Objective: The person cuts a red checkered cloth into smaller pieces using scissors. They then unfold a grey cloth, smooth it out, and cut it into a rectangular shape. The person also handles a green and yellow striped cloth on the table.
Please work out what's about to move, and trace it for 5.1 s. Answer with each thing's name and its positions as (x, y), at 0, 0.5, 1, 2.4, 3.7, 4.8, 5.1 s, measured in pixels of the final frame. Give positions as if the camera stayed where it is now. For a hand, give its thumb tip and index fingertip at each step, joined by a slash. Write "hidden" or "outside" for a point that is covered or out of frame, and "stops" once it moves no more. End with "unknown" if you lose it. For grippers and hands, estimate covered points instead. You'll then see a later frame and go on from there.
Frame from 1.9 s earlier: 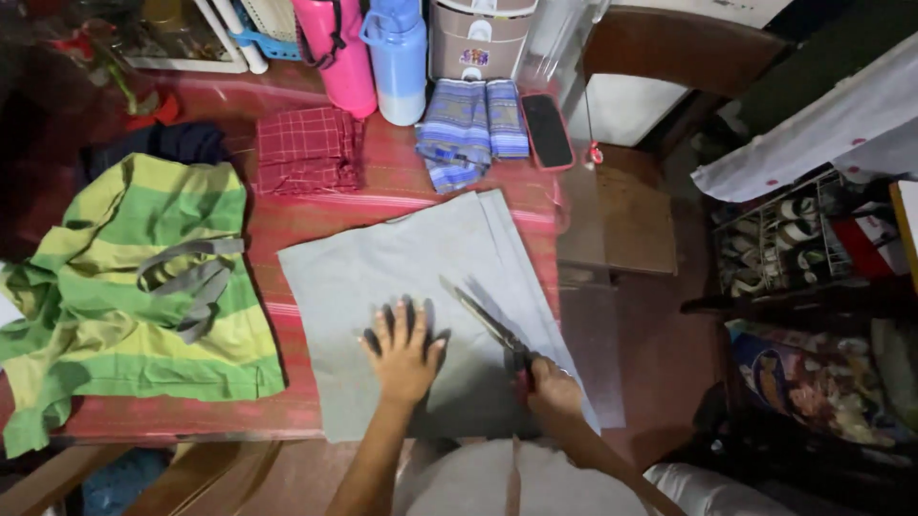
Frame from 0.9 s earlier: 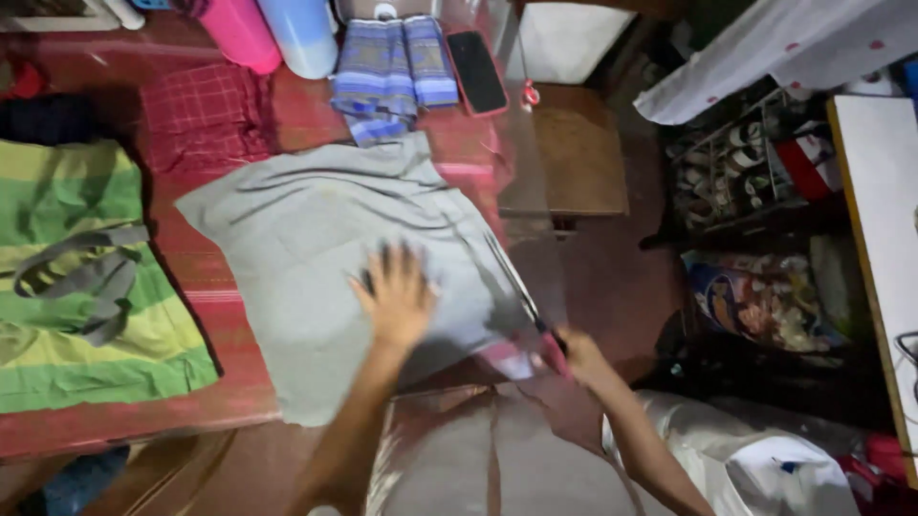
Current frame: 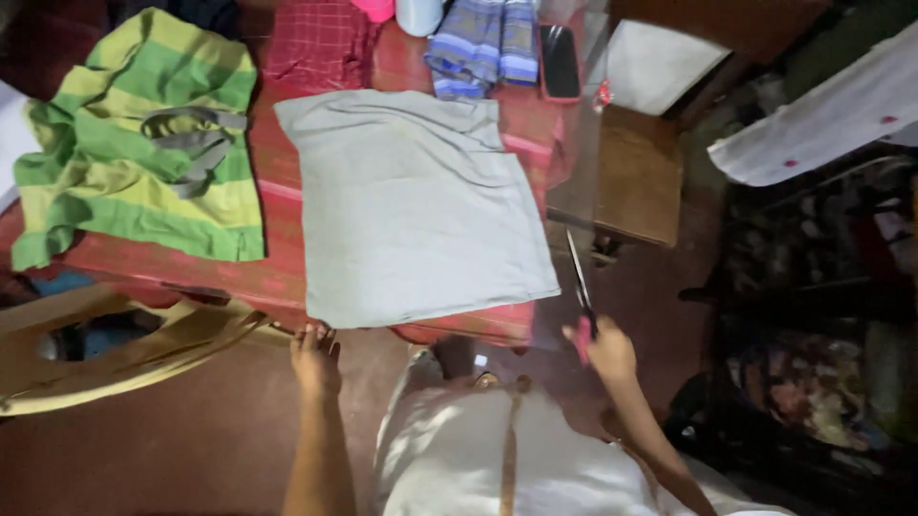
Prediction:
scissors with pink and black handles: (585, 304) (571, 212) stops
left hand: (308, 322)/(302, 322) (315, 320)/(319, 329) (304, 324)/(318, 322) (327, 336)/(314, 325) (324, 318)/(315, 322) (326, 314)/(315, 316) (316, 321)/(315, 327)
right hand: (571, 323)/(591, 335) (559, 248)/(585, 243) (516, 308)/(514, 290) (349, 323)/(351, 318) (534, 287)/(540, 283) (560, 249)/(582, 244) (570, 255)/(585, 248)

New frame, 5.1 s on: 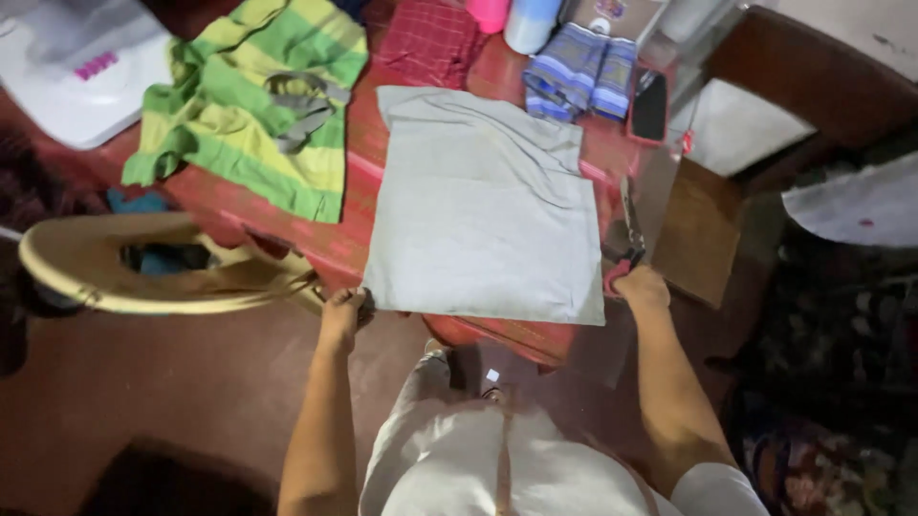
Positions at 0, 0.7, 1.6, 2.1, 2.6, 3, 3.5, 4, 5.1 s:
scissors with pink and black handles: (633, 241) (506, 356) (365, 352) (359, 341) (348, 341) (362, 342) (356, 343) (350, 341) (349, 319)
left hand: (363, 290)/(362, 296) (379, 294)/(377, 293) (380, 302)/(382, 299) (382, 302)/(379, 302) (383, 305)/(381, 304) (382, 306)/(379, 304) (388, 310)/(387, 305) (384, 313)/(381, 309) (374, 317)/(367, 311)
right hand: (619, 283)/(635, 280) (510, 396)/(511, 385) (359, 392)/(371, 392) (357, 372)/(366, 383) (350, 365)/(357, 387) (353, 376)/(371, 378) (359, 367)/(362, 386) (351, 372)/(355, 385) (353, 341)/(351, 363)

